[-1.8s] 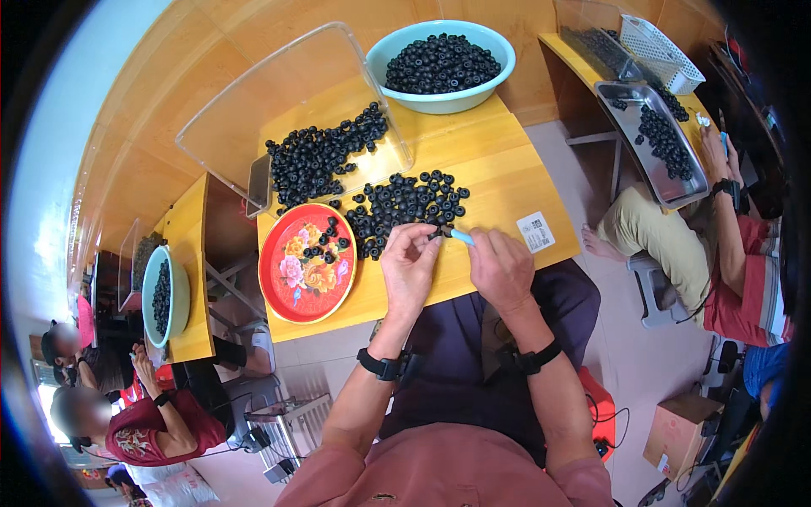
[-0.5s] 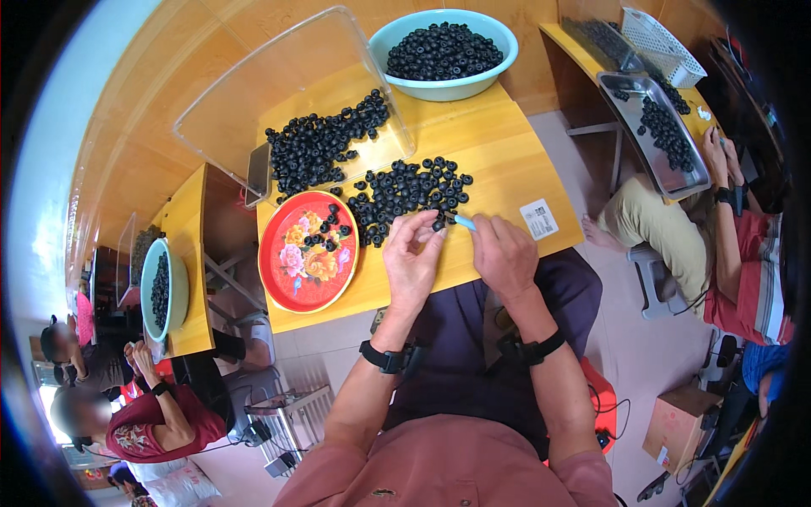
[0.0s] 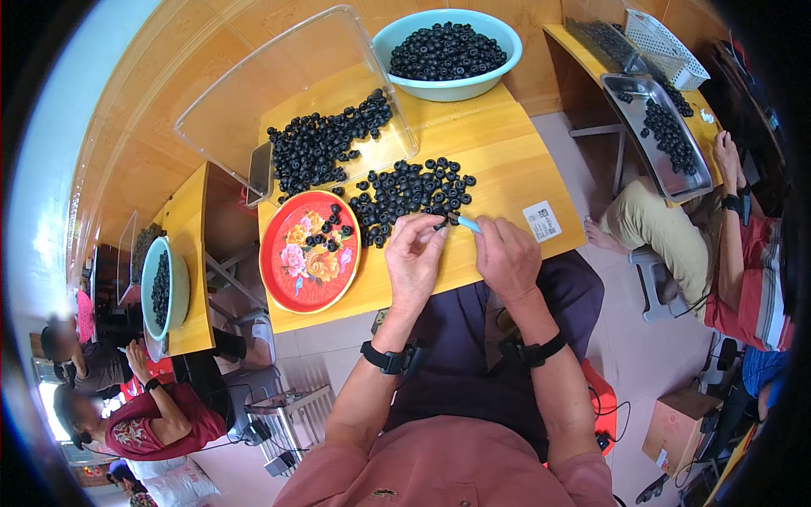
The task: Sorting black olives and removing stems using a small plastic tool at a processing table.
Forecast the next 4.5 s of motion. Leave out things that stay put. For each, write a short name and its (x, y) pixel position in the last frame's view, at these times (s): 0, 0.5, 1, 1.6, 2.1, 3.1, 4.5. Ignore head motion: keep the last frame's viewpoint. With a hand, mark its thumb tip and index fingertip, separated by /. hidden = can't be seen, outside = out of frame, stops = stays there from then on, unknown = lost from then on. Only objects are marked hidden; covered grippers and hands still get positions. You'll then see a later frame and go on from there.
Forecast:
small light-blue plastic tool: (468, 223) (472, 222) (470, 219) (485, 200) (480, 200) (479, 208) (497, 217)
black olive: (440, 224) (351, 229) stops
left hand: (444, 233)/(440, 218) (348, 233)/(345, 225) (514, 394)/(519, 389) outside (424, 397)/(426, 382) (417, 222)/(410, 213) (401, 221)/(402, 215)
right hand: (477, 230)/(482, 226) (480, 228)/(485, 224) (482, 225)/(485, 218) (497, 211)/(501, 204) (485, 211)/(491, 208) (484, 216)/(490, 214) (508, 224)/(511, 219)

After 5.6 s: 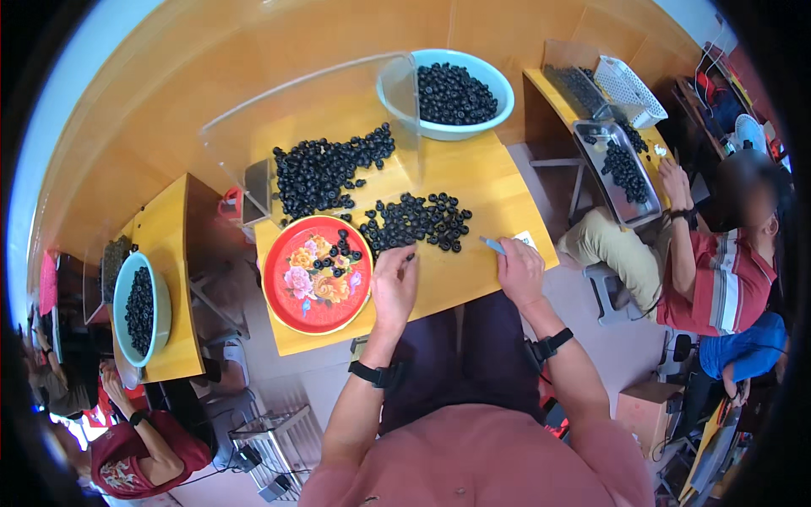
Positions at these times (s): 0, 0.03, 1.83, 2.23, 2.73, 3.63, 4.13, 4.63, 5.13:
small light-blue plastic tool: (493, 245) (491, 245) (457, 254) (453, 253) (449, 262) (446, 262) (449, 257) (446, 262) (451, 257)
black olive: (411, 257) (408, 257) (420, 260) (423, 260) (426, 259) (430, 261) (425, 259) (430, 261) (355, 256)
left hand: (413, 260)/(410, 248) (413, 261)/(410, 248) (425, 262)/(425, 256) (426, 263)/(425, 253) (429, 264)/(422, 250) (430, 267)/(421, 259) (427, 266)/(418, 246) (431, 266)/(420, 249) (353, 265)/(347, 256)
right hand: (500, 251)/(500, 245) (499, 251)/(499, 244) (465, 261)/(465, 249) (461, 261)/(462, 249) (457, 266)/(456, 256) (459, 266)/(456, 257) (462, 262)/(461, 255) (459, 266)/(456, 257) (462, 262)/(459, 251)

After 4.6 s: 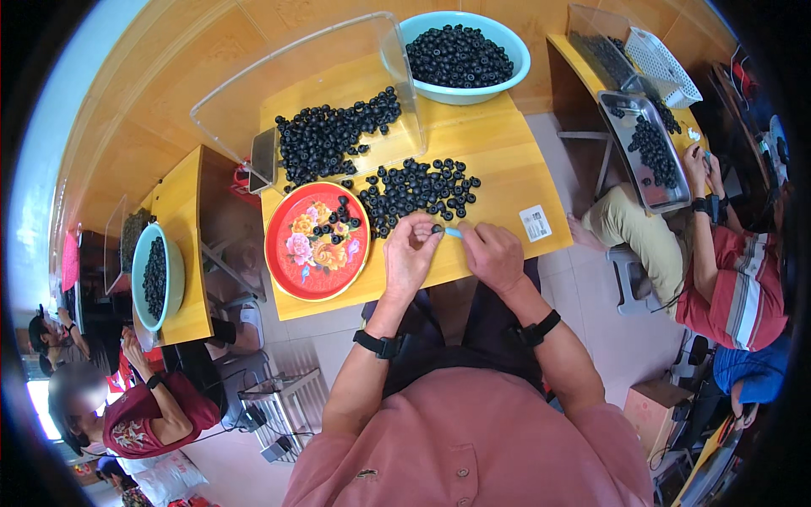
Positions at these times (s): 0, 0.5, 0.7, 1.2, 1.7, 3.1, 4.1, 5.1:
black olive: (437, 229) (357, 223) (353, 223) hidden hidden hidden hidden hidden
black olive: hidden hidden hidden hidden (402, 230) (436, 234) (429, 236) (355, 249)
left hand: (439, 235)/(428, 217) (355, 232)/(348, 222) (353, 232)/(345, 221) (400, 241)/(396, 229) (409, 244)/(413, 231) (438, 240)/(430, 224) (430, 242)/(421, 231) (413, 236)/(409, 230)

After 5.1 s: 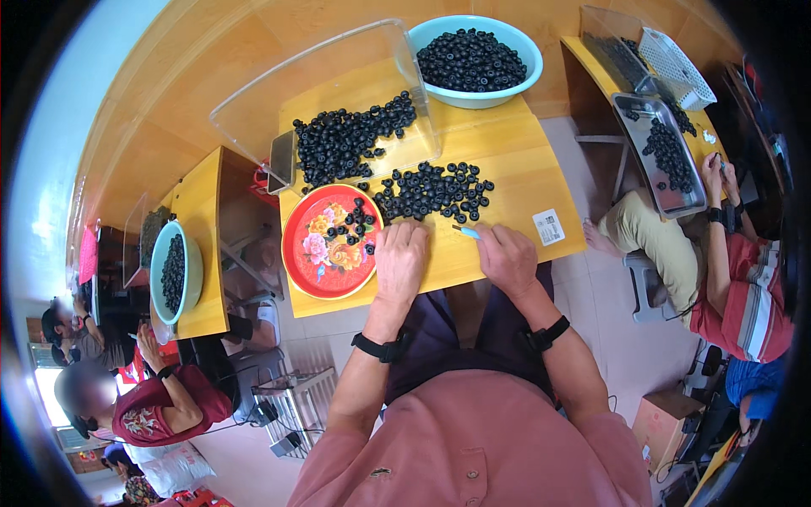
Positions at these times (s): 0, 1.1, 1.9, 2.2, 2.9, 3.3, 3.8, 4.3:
black olive: hidden (450, 236) (445, 235) (435, 238) (395, 239) (373, 240) stops
black olive: hidden hidden hidden hidden hidden (430, 229) (437, 234) (449, 234)
left hand: (427, 237)/(423, 232) (452, 241)/(443, 226) (448, 241)/(436, 233) (437, 242)/(431, 234) (407, 233)/(398, 221) (430, 237)/(427, 221) (444, 237)/(439, 225) (453, 239)/(443, 222)

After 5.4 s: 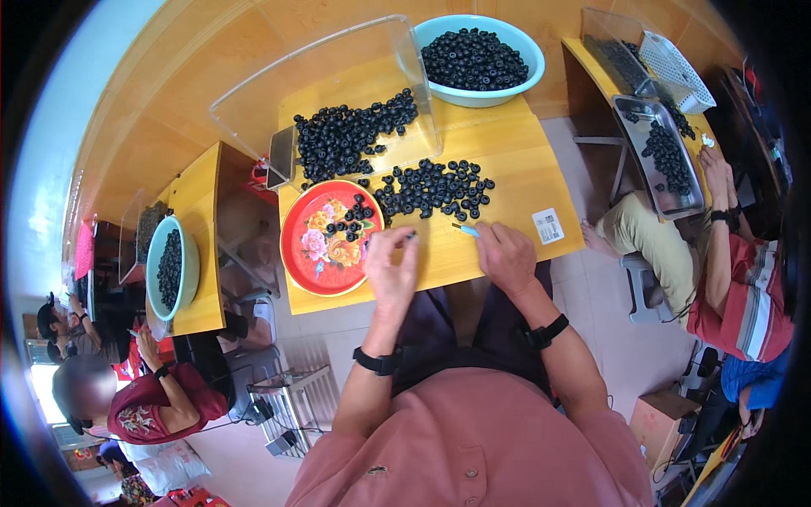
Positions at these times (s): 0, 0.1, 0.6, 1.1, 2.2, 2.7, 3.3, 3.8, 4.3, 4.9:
black olive: (411, 236) (379, 231) hidden hidden hidden hidden hidden hidden hidden hidden
black olive: hidden hidden (429, 217) (446, 229) (447, 230) (449, 232) (445, 235) (441, 232) (450, 233) (448, 233)
left hand: (412, 240)/(408, 231) (381, 235)/(376, 224) (429, 220)/(430, 209) (450, 233)/(439, 219) (450, 236)/(438, 220) (451, 236)/(442, 222) (452, 238)/(442, 230) (445, 235)/(442, 219) (451, 239)/(446, 220) (451, 240)/(442, 228)

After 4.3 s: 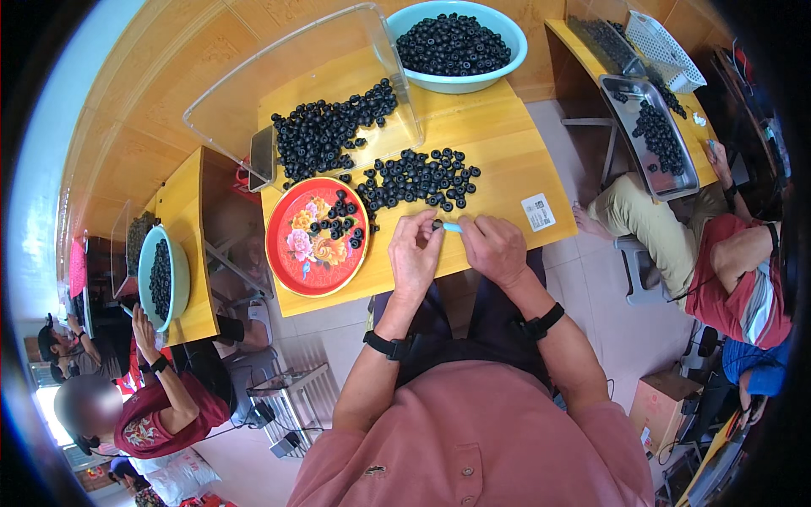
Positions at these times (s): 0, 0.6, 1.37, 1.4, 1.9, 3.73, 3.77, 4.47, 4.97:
black olive: (437, 224) (435, 224) hidden hidden hidden (359, 221) stops
left hand: (438, 230)/(432, 211) (439, 231)/(429, 219) (369, 226)/(365, 213) (375, 230)/(370, 216) (392, 232)/(389, 227) (441, 231)/(431, 215) (441, 232)/(431, 215) (441, 233)/(427, 219) (444, 231)/(440, 224)

